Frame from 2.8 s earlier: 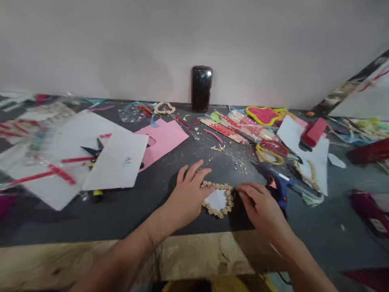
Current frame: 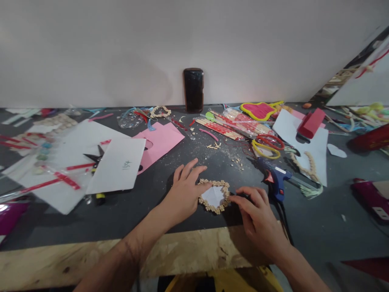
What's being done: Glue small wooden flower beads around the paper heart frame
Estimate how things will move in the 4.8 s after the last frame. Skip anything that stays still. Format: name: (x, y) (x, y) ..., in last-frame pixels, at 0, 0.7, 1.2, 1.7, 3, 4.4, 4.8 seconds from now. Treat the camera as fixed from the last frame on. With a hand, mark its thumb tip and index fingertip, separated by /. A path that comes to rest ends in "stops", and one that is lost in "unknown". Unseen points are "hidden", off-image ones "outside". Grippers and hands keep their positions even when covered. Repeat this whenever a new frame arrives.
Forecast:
left hand: (193, 191)/(211, 186) (194, 190)/(212, 185) (193, 191)/(212, 184) (193, 190)/(212, 185) (195, 189)/(213, 183) (193, 183)/(210, 177) (195, 176)/(203, 177)
right hand: (243, 205)/(228, 199) (241, 189)/(224, 187) (241, 190)/(223, 189) (237, 183)/(230, 180) (237, 186)/(225, 179) (226, 181)/(215, 178) (234, 172)/(233, 175)

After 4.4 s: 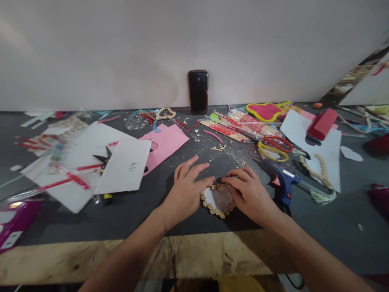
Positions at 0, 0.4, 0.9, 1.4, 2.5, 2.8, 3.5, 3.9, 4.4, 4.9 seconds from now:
left hand: (198, 186)/(214, 180) (199, 179)/(207, 180) (195, 174)/(204, 177) (193, 171)/(202, 173) (209, 190)/(209, 178) (208, 195)/(209, 181) (217, 205)/(218, 186) (218, 206)/(218, 186) unknown
right hand: (231, 184)/(220, 181) (240, 176)/(238, 179) (248, 173)/(245, 173) (246, 172)/(244, 171) (241, 175)/(236, 173) (243, 175)/(238, 172) (235, 189)/(228, 185) (227, 186)/(222, 182) (226, 184)/(222, 183) (226, 182)/(223, 181)

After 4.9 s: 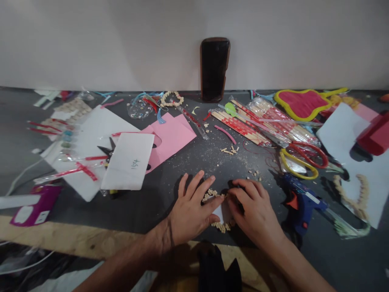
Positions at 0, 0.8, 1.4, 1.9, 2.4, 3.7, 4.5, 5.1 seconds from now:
right hand: (232, 196)/(229, 193) (242, 192)/(236, 188) (236, 199)/(233, 191) (233, 196)/(229, 192) (231, 195)/(228, 191) (239, 198)/(231, 193) (243, 201)/(239, 199) (242, 204)/(240, 198)

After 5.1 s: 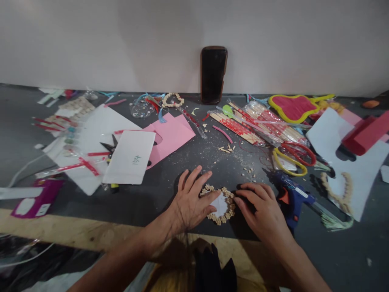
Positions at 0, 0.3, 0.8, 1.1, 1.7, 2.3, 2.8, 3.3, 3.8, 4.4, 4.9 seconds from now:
left hand: (217, 208)/(219, 192) (217, 207)/(220, 192) (216, 208)/(220, 192) (216, 205)/(219, 192) (215, 206)/(219, 192) (217, 207)/(219, 192) (215, 205)/(219, 192) (215, 205)/(219, 192) (212, 203)/(220, 192) (209, 201)/(217, 190) (208, 203)/(215, 197)
right hand: (237, 198)/(235, 193) (230, 199)/(236, 197) (233, 198)/(234, 196) (240, 196)/(236, 193) (232, 197)/(236, 197) (240, 195)/(235, 188) (226, 192)/(223, 187) (240, 195)/(234, 189) (248, 208)/(235, 201) (253, 213)/(242, 205) (253, 219)/(242, 211)

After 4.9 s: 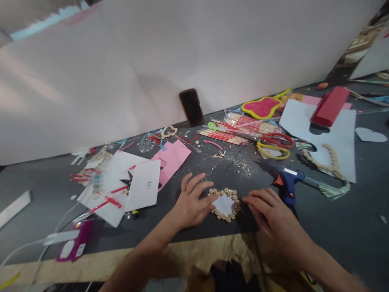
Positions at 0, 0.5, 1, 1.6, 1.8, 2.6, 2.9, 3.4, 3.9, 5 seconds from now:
left hand: (212, 203)/(217, 196) (209, 197)/(213, 187) (205, 189)/(210, 183) (210, 198)/(213, 188) (212, 204)/(215, 193) (218, 211)/(221, 193) (219, 211)/(222, 193) (218, 210)/(224, 195) (219, 212)/(224, 196) (209, 195)/(208, 196)
right hand: (251, 203)/(241, 200) (251, 196)/(243, 191) (245, 191)/(241, 181) (243, 190)/(238, 182) (243, 190)/(237, 183) (245, 190)/(237, 185) (244, 191)/(237, 184) (245, 191)/(239, 185) (251, 190)/(244, 189) (250, 193)/(255, 202)

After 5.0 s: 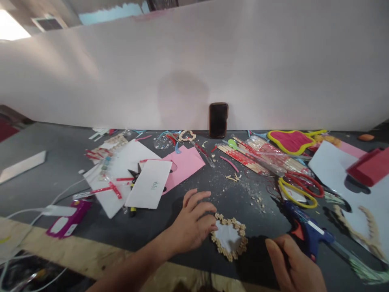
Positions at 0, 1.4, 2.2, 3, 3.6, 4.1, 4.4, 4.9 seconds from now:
blue hot glue gun: (310, 230) (310, 230) (311, 229) (308, 227) (280, 250) (268, 250) (267, 252) (267, 253)
left hand: (215, 223)/(214, 222) (228, 253)/(227, 223) (226, 250)/(227, 224) (225, 250)/(227, 224) (222, 242)/(223, 224) (221, 240)/(223, 224) stops
right hand: (267, 241)/(269, 253) (267, 245)/(268, 257) (302, 233)/(318, 250) (307, 237)/(307, 239) (276, 265)/(271, 257) (267, 266)/(260, 255) (265, 267)/(259, 257) (263, 270)/(258, 258)

